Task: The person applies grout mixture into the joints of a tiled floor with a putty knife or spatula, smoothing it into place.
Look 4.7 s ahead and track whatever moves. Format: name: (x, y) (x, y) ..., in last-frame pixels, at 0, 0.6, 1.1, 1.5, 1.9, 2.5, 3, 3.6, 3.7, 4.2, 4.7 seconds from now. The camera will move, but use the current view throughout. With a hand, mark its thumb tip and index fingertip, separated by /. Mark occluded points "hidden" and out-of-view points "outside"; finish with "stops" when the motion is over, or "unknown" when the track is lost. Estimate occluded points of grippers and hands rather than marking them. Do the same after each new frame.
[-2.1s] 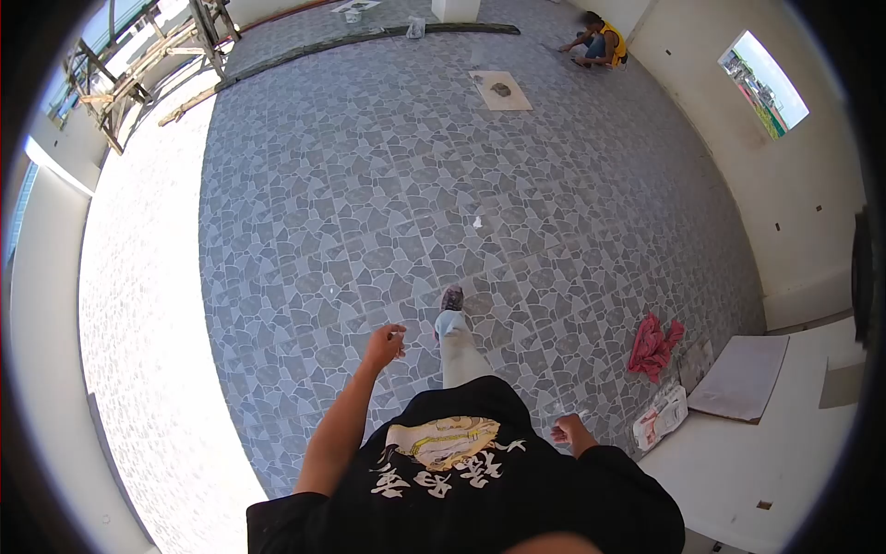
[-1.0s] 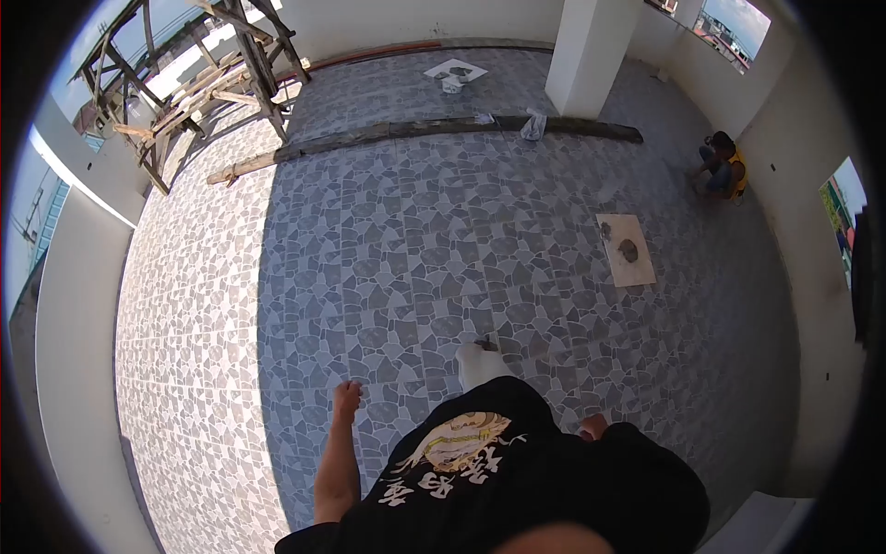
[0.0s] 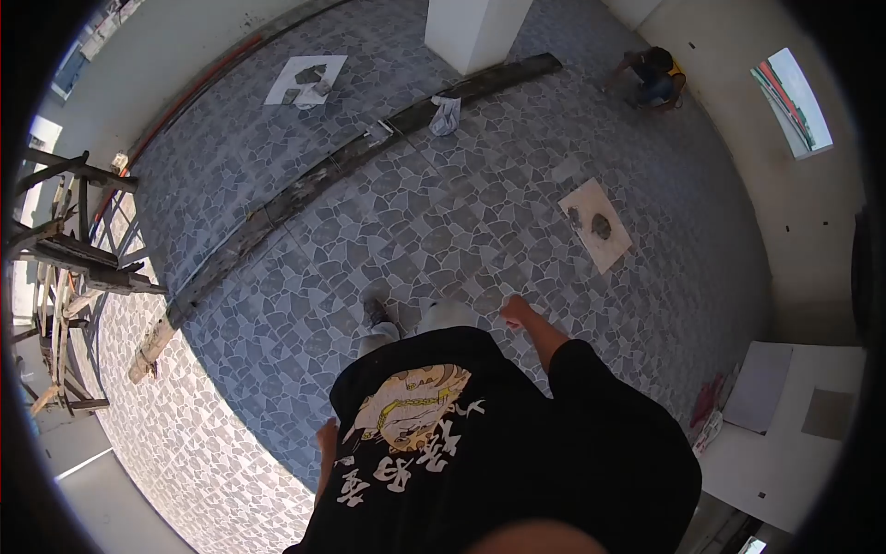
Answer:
metal scraper with wooden grip: (378, 133) (378, 133) (378, 133) (380, 131) (378, 135) (395, 112) (417, 112) stops
left hand: (329, 418)/(334, 427) (335, 193)/(324, 194) (365, 111)/(356, 116) (373, 132)/(360, 133) (376, 137)/(369, 138) (391, 111)/(389, 112) (402, 116)/(397, 114) (355, 110)/(359, 114) (323, 111)/(333, 113) (304, 95)/(310, 95) (304, 102)/(309, 103)
right hand: (502, 311)/(503, 315) (416, 189)/(418, 186) (387, 162)/(391, 170) (426, 166)/(428, 167) (446, 166)/(449, 169) (450, 172)/(452, 177) (451, 175)/(451, 180) (450, 170)/(451, 176) (450, 171)/(452, 177) (447, 160)/(448, 165) (397, 120)/(398, 121)

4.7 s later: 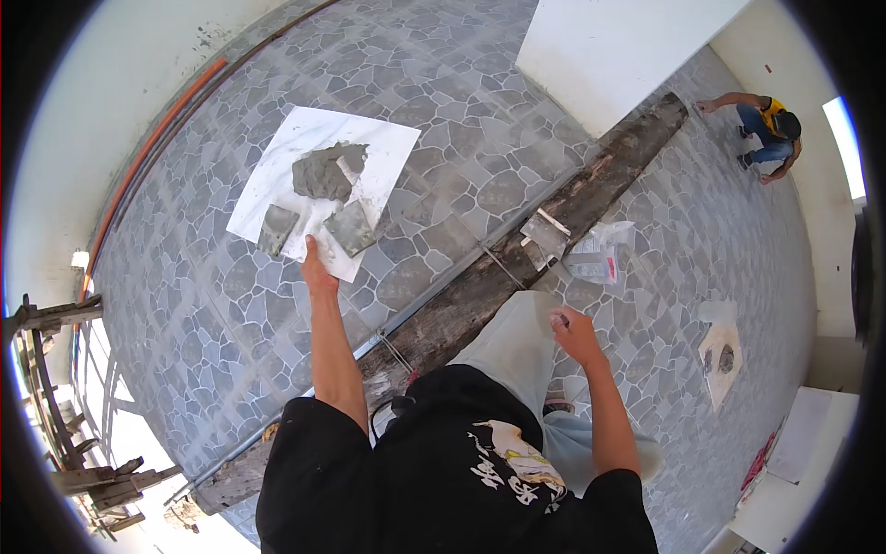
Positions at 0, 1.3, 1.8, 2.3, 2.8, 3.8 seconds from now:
white marble-pattern tile with grout mound: (324, 188) (586, 315) (605, 369) (660, 506) outside (637, 552)
small white plastic bucket: hidden (307, 172) (350, 159) (534, 258) (633, 489) (630, 528)
gray rectangular grout spatula: (277, 229) (539, 223) (618, 258) hidden hidden (677, 495)
gray rectangular grout spatula: (350, 229) (521, 340) (555, 372) (660, 510) outside (646, 542)
left hand: (308, 236)/(320, 232) (302, 173)/(317, 176) (331, 160)/(338, 164) (496, 208)/(488, 219) (616, 435)/(604, 435) (625, 398)/(617, 396)
right hand: (557, 319)/(554, 314) (560, 393)/(582, 365) (573, 439)/(608, 420) outside outside outside

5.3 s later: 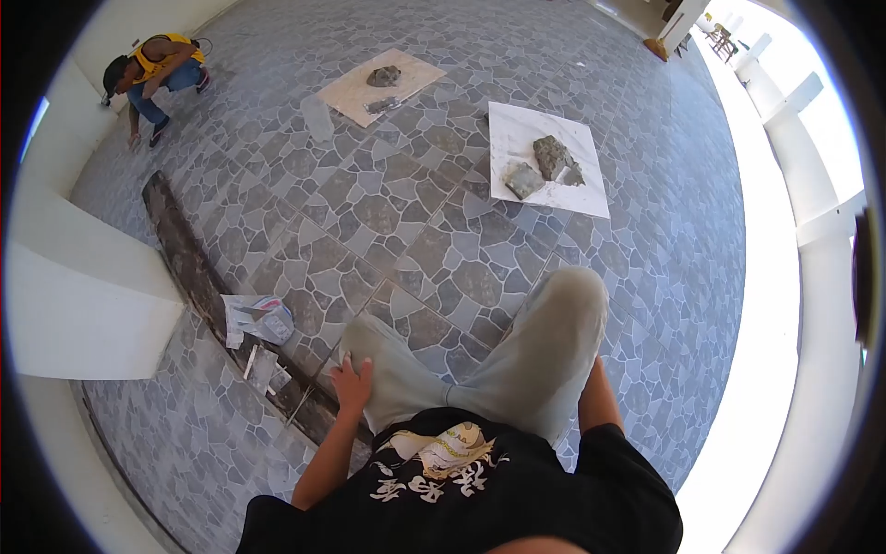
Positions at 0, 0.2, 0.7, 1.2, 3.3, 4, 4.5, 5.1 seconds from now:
gray rectangular grout spatula: (483, 123) (483, 123) (483, 123) (483, 123) hidden (501, 225) (427, 298) (431, 304)
gray rectangular grout spatula: (523, 180) (523, 180) (523, 180) (523, 180) (523, 180) (523, 180) (523, 178) (578, 175)
left hand: (369, 363)/(343, 351) (363, 359)/(344, 357) (366, 286)/(347, 275) (386, 160)/(370, 157) unknown
right hand: (552, 340)/(549, 344) (534, 358)/(532, 362) (529, 282)/(523, 286) (496, 79)/(496, 80) unknown

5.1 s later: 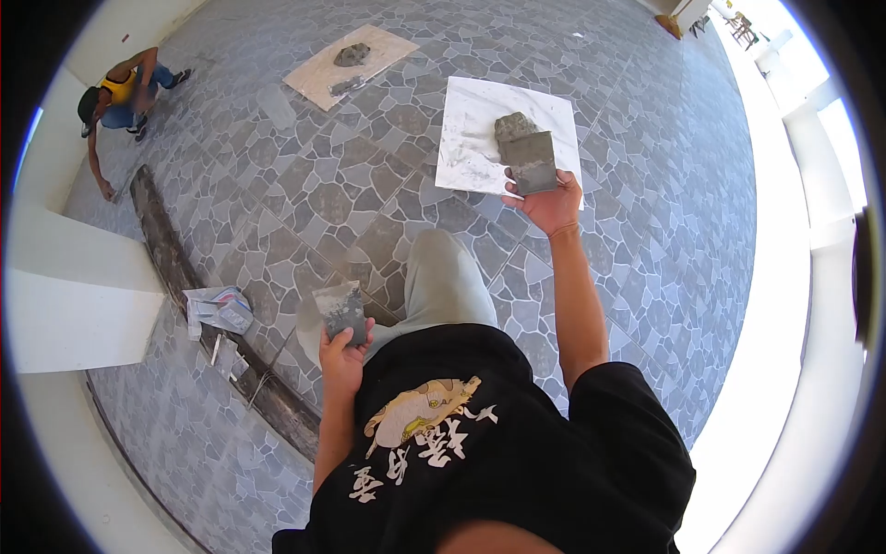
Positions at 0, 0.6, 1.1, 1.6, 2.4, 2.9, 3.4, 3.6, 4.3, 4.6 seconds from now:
gray rectangular grout spatula: (342, 313) (428, 233) (438, 242) (413, 261) (535, 160) (485, 167) (412, 230) (409, 242) (401, 244) (434, 230)
gray rectangular grout spatula: (530, 162) (586, 193) (584, 178) (544, 148) (571, 162) (542, 144) (547, 178) (542, 162) (544, 137) (553, 164)
left hand: (351, 330)/(340, 308) (416, 243)/(418, 228) (442, 255)/(435, 239) (407, 258)/(402, 242) (516, 151)/(525, 152) (468, 162)/(470, 157) (398, 222)/(402, 212) (390, 238)/(397, 230) (384, 241)/(390, 231) (414, 225)/(425, 219)
right hand: (556, 165)/(518, 155) (617, 184)/(579, 176) (593, 163)/(582, 166) (546, 151)/(550, 139) (574, 166)/(562, 148) (545, 152)/(540, 137) (546, 176)/(551, 168) (546, 168)/(544, 153) (539, 133)/(546, 134) (549, 152)/(555, 157)

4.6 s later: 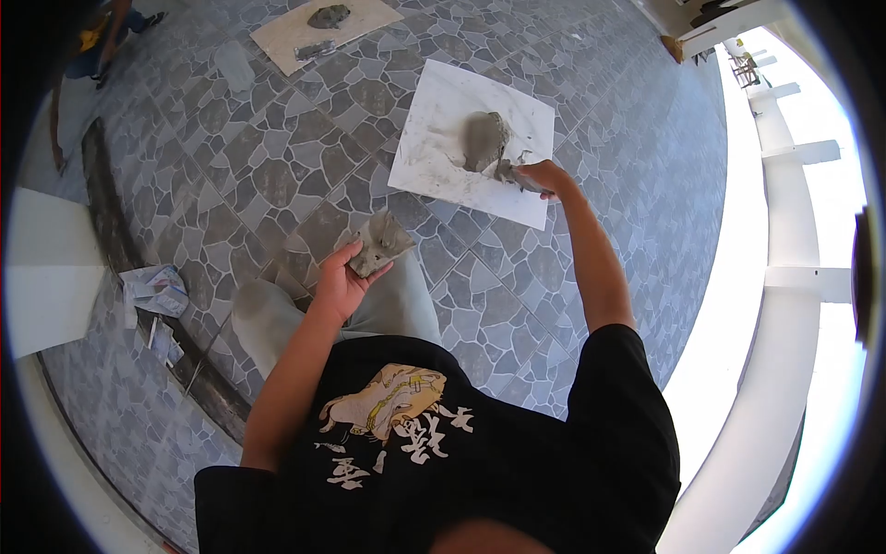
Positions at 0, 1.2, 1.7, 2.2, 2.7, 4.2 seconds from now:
gray rectangular grout spatula: (379, 242) (477, 186) (463, 178) (449, 195) (421, 207) (357, 267)
gray rectangular grout spatula: (522, 176) (565, 158) (563, 192) (527, 205) (544, 149) (436, 237)
left hand: (357, 242)/(370, 233) (441, 165)/(469, 168) (435, 155)/(451, 146) (429, 175)/(440, 163) (382, 191)/(407, 180) (317, 271)/(342, 258)
right hand: (520, 167)/(526, 172) (546, 195)/(565, 153) (601, 203)/(562, 179) (563, 212)/(532, 193) (557, 152)/(545, 146) (479, 254)/(439, 215)

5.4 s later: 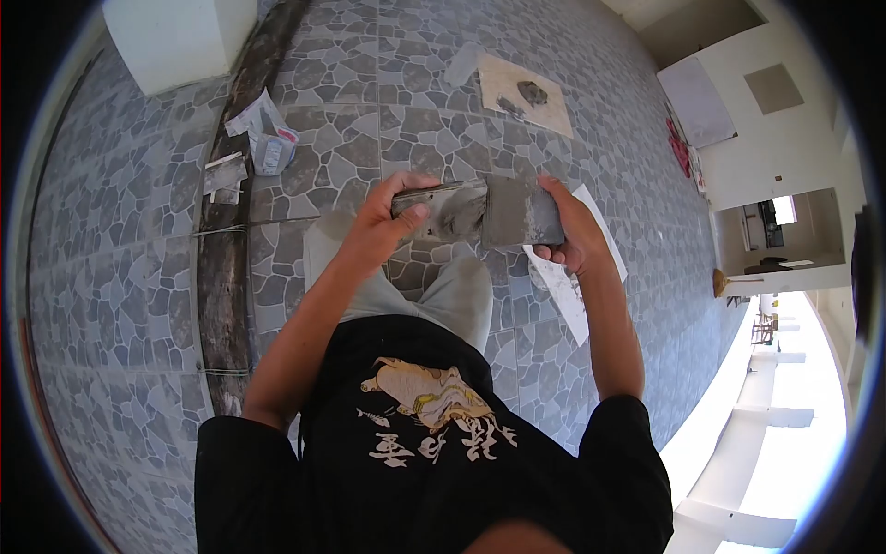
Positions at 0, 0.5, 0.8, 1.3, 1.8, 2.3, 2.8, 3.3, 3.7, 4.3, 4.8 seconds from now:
gray rectangular grout spatula: (442, 212) (453, 212) (440, 165) (489, 212) (453, 198) (467, 224) (437, 289) (404, 277) (370, 203) (394, 158) (397, 162)
gray rectangular grout spatula: (523, 212) (540, 195) (575, 219) (535, 257) (598, 227) (547, 230) (591, 271) (509, 287) (465, 207) (400, 96) (400, 98)
left hand: (428, 206)/(433, 181) (425, 198)/(446, 197) (407, 163)/(418, 144) (457, 247)/(460, 206) (428, 206)/(428, 173) (451, 217)/(457, 191) (416, 282)/(423, 256) (382, 255)/(400, 253) (349, 190)/(365, 193) (380, 149)/(384, 150) (384, 156)/(388, 159)
right hand: (548, 174)/(526, 200) (593, 194)/(542, 182) (610, 227)/(561, 214) (570, 240)/(523, 236) (634, 234)/(595, 217) (550, 272)/(545, 223) (631, 292)/(580, 244) (511, 331)/(509, 270) (474, 232)/(455, 198) (404, 108)/(395, 88) (406, 103)/(397, 93)

